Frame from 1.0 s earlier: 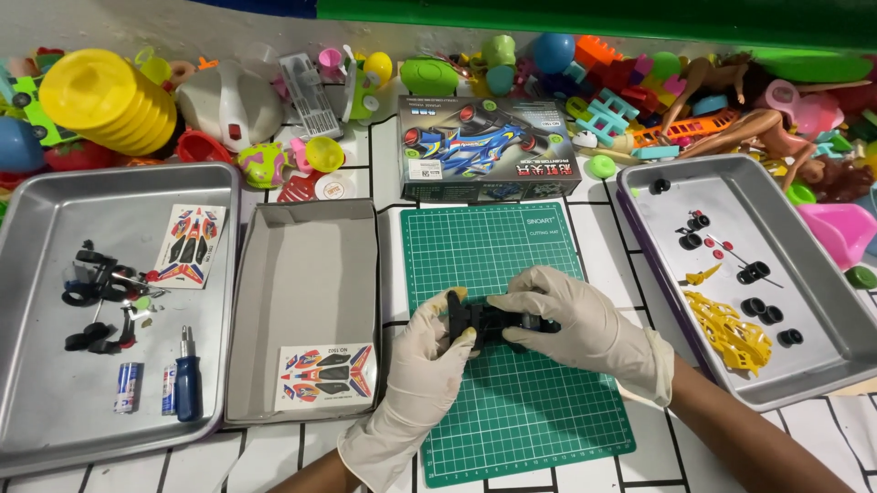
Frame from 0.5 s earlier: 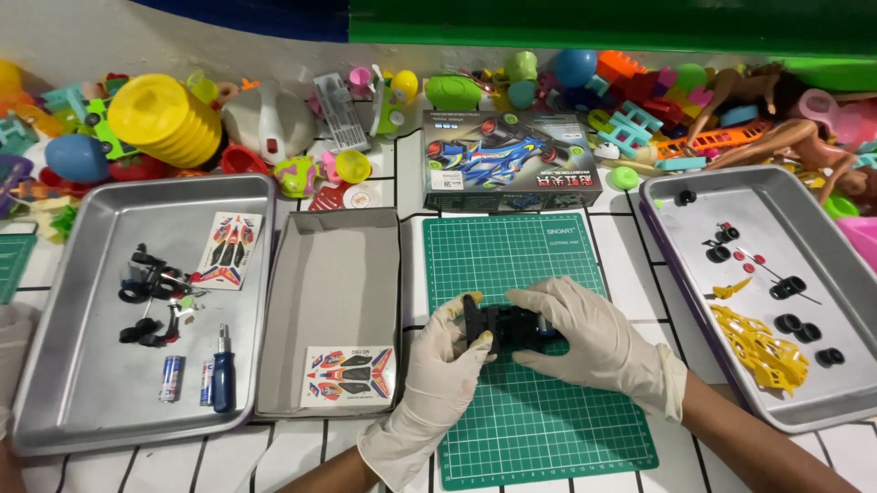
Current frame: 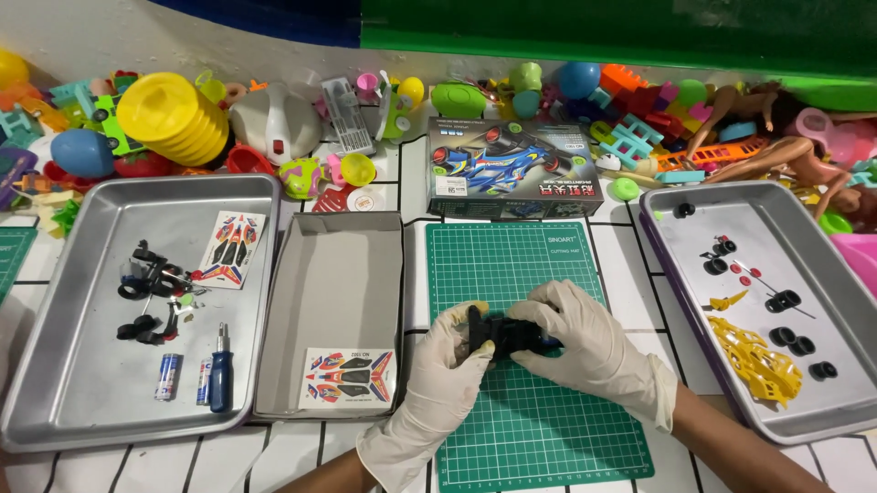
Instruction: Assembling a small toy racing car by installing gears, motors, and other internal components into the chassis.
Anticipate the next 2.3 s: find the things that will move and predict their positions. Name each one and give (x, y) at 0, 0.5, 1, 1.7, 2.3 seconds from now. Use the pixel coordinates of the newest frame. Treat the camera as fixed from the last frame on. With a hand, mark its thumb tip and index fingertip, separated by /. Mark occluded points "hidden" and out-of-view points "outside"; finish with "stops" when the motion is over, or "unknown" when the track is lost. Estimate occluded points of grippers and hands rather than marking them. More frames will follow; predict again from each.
right hand: (514, 344)/(510, 313) (515, 347)/(512, 299) (529, 341)/(528, 281) (556, 337)/(552, 307) (557, 340)/(556, 311)

